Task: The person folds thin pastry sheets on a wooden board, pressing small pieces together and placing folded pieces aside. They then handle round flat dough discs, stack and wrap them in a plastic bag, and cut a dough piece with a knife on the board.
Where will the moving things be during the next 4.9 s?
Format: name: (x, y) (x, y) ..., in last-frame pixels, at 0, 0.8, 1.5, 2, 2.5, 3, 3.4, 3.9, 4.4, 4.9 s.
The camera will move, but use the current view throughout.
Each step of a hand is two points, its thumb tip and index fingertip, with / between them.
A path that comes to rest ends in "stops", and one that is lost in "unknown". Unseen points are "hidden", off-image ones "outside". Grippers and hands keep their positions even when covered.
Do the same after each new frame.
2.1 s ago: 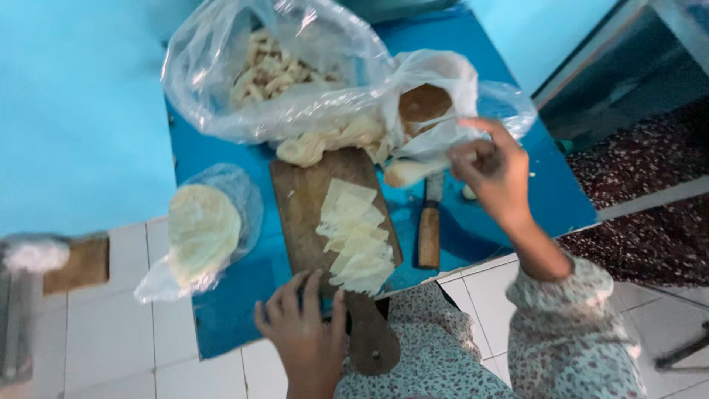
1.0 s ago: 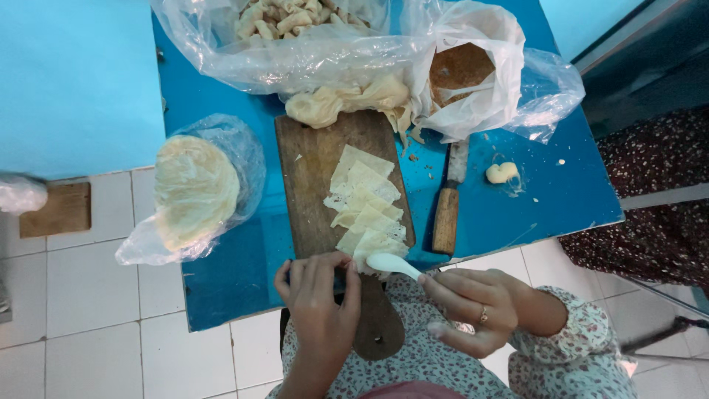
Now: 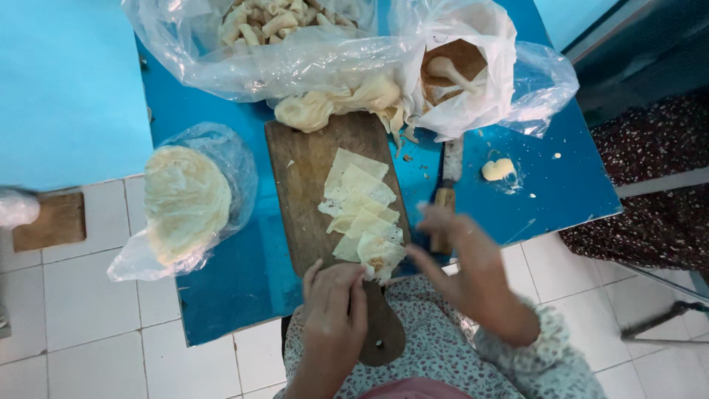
thin pastry wrapper: (380, 257) (371, 261) (366, 257) (361, 256) (357, 254) (357, 261) (359, 259) (358, 256) stops
left hand: (359, 282)/(360, 269) (363, 287)/(361, 266) (361, 288)/(362, 264) (357, 293)/(363, 264) (356, 286)/(354, 263) (356, 296)/(352, 274) (354, 289)/(356, 272) (348, 280)/(350, 268) (356, 279)/(353, 268) (350, 271)/(348, 259)
right hand: (407, 250)/(426, 207) (395, 268)/(406, 228) (378, 280)/(410, 252) (376, 267)/(417, 234) (365, 275)/(394, 258) (383, 291)/(375, 272) (377, 279)/(379, 233) (372, 287)/(371, 263) (379, 267)/(371, 229) (376, 269)/(364, 251)

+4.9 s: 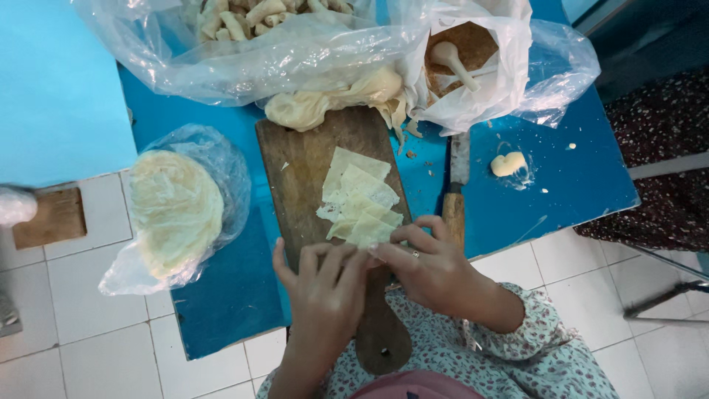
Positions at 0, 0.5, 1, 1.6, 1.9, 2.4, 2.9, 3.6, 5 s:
white plastic spoon: (454, 63) (454, 63) (454, 63) (454, 63) (454, 63) (453, 39) (449, 36) (466, 31) (408, 228)
thin pastry wrapper: (371, 250) (375, 254) (362, 235) (386, 237) (402, 254) hidden hidden hidden hidden
left hand: (364, 265)/(362, 253) (362, 263)/(365, 254) (355, 258)/(349, 237) (364, 269)/(378, 246) (378, 266)/(394, 247) (266, 47)/outside (357, 243)/(328, 220) (359, 235)/(334, 215) (352, 249)/(341, 228)
right hand: (389, 261)/(378, 246) (397, 269)/(393, 264) (378, 244)/(368, 220) (396, 231)/(391, 160) (407, 245)/(381, 184) (459, 95)/(457, 28) (448, 46)/outside (511, 12)/outside (463, 248)/(458, 248)

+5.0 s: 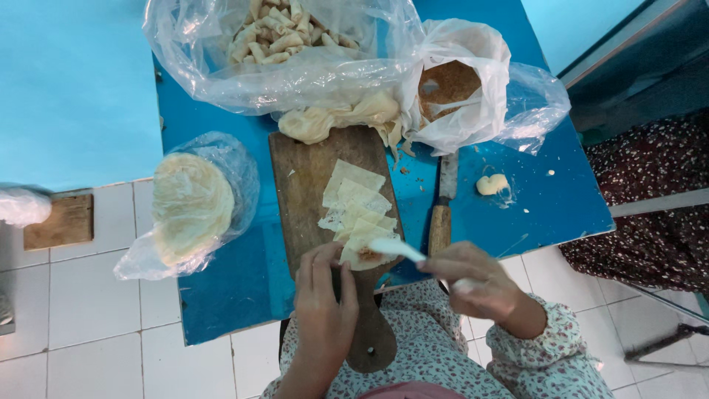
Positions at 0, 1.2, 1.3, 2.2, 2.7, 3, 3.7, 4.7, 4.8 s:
white plastic spoon: (397, 248) (435, 94) stops
thin pastry wrapper: (367, 252) (372, 246) (372, 245) (379, 246) (382, 245) (376, 243) (382, 246) stops
left hand: (346, 266)/(338, 245) (368, 270)/(366, 255) (369, 269)/(366, 256) (379, 272)/(377, 256) (379, 273)/(376, 258) (380, 275)/(378, 258) (382, 280)/(380, 265) (379, 285)/(378, 263) (379, 287)/(378, 263)
right hand: (449, 274)/(442, 272) (389, 259)/(397, 219) (390, 262)/(398, 221) (398, 262)/(420, 216) (399, 257)/(434, 221) (398, 266)/(427, 243) (397, 269)/(424, 247) (400, 280)/(430, 254) (394, 280)/(415, 261)

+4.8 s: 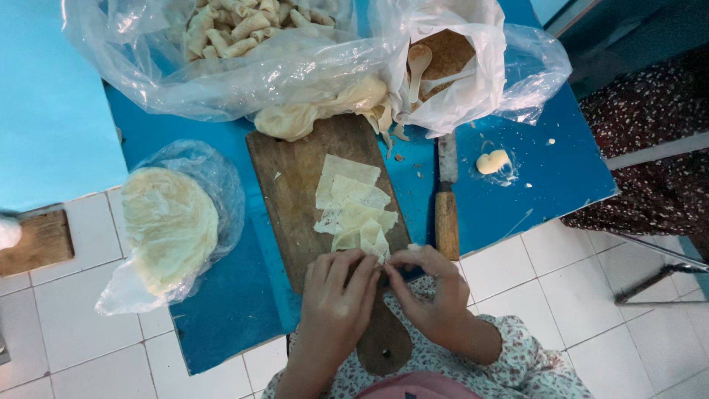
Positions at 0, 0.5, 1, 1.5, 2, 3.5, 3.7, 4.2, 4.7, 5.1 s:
left hand: (376, 279)/(372, 255) (363, 285)/(371, 258) (361, 272)/(368, 252) (362, 274)/(370, 253) (363, 269)/(367, 251) (365, 273)/(370, 255) (363, 268)/(368, 255) (369, 265)/(366, 253) (365, 265)/(369, 251) (345, 255)/(344, 236)
right hand: (390, 268)/(410, 248) (395, 279)/(390, 253) (384, 282)/(384, 254) (385, 281)/(387, 247) (387, 257)/(387, 207) (389, 263)/(391, 239) (393, 264)/(386, 250) (387, 264)/(390, 254) (399, 280)/(396, 276) (395, 258)/(391, 244)

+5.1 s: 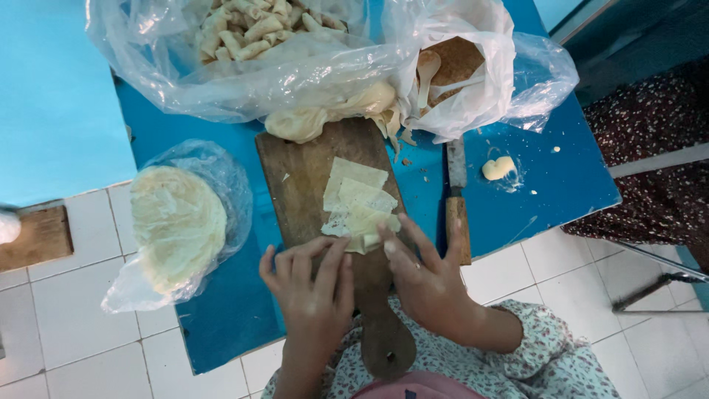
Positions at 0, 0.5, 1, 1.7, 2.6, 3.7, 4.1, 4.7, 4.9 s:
white plastic spoon: (427, 74) (427, 74) (427, 74) (425, 57) (439, 61) (456, 55) (444, 60) (447, 71) (407, 145)
thin pastry wrapper: (372, 239) (392, 232) (393, 263) hidden hidden hidden hidden hidden hidden
left hand: (347, 258)/(347, 238) (347, 263)/(347, 245) (373, 288)/(385, 259) outside (332, 206)/(333, 185) (327, 199)/(326, 183) (325, 199)/(325, 185) (318, 213)/(312, 190) (336, 244)/(318, 216)
right hand: (396, 262)/(393, 247) (399, 237)/(427, 198) (399, 255)/(381, 186) (394, 104)/(389, 47) (456, 61)/(493, 6) (486, 41)/outside (477, 45)/outside (500, 42)/outside (451, 112)/(480, 54)

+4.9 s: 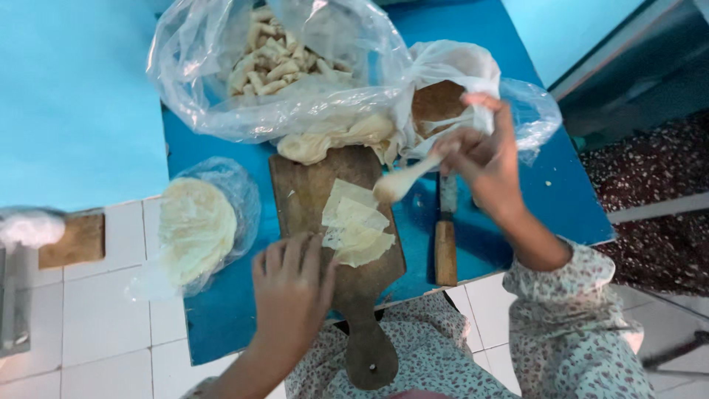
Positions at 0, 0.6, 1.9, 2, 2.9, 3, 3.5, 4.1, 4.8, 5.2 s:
white plastic spoon: (405, 178) (371, 242) (417, 114) stops
thin pastry wrapper: (364, 247) (360, 249) (365, 242) (365, 241) (356, 240) (357, 241) (352, 240) stops
left hand: (333, 263)/(318, 235) (340, 270)/(331, 263) (358, 284)/(360, 258) (358, 283)/(361, 255) (359, 285)/(362, 254) (358, 286)/(361, 255) (357, 273)/(359, 249) (352, 263)/(354, 254) (351, 258)/(348, 251) (349, 270)/(354, 245)
right hand: (446, 151)/(470, 103) (417, 246)/(430, 244) (393, 252)/(393, 217) (391, 251)/(392, 217) (377, 271)/(381, 247) (382, 272)/(381, 246) (374, 259)/(364, 234) (375, 255)/(364, 222) (370, 262)/(354, 241) (368, 258)/(354, 231)

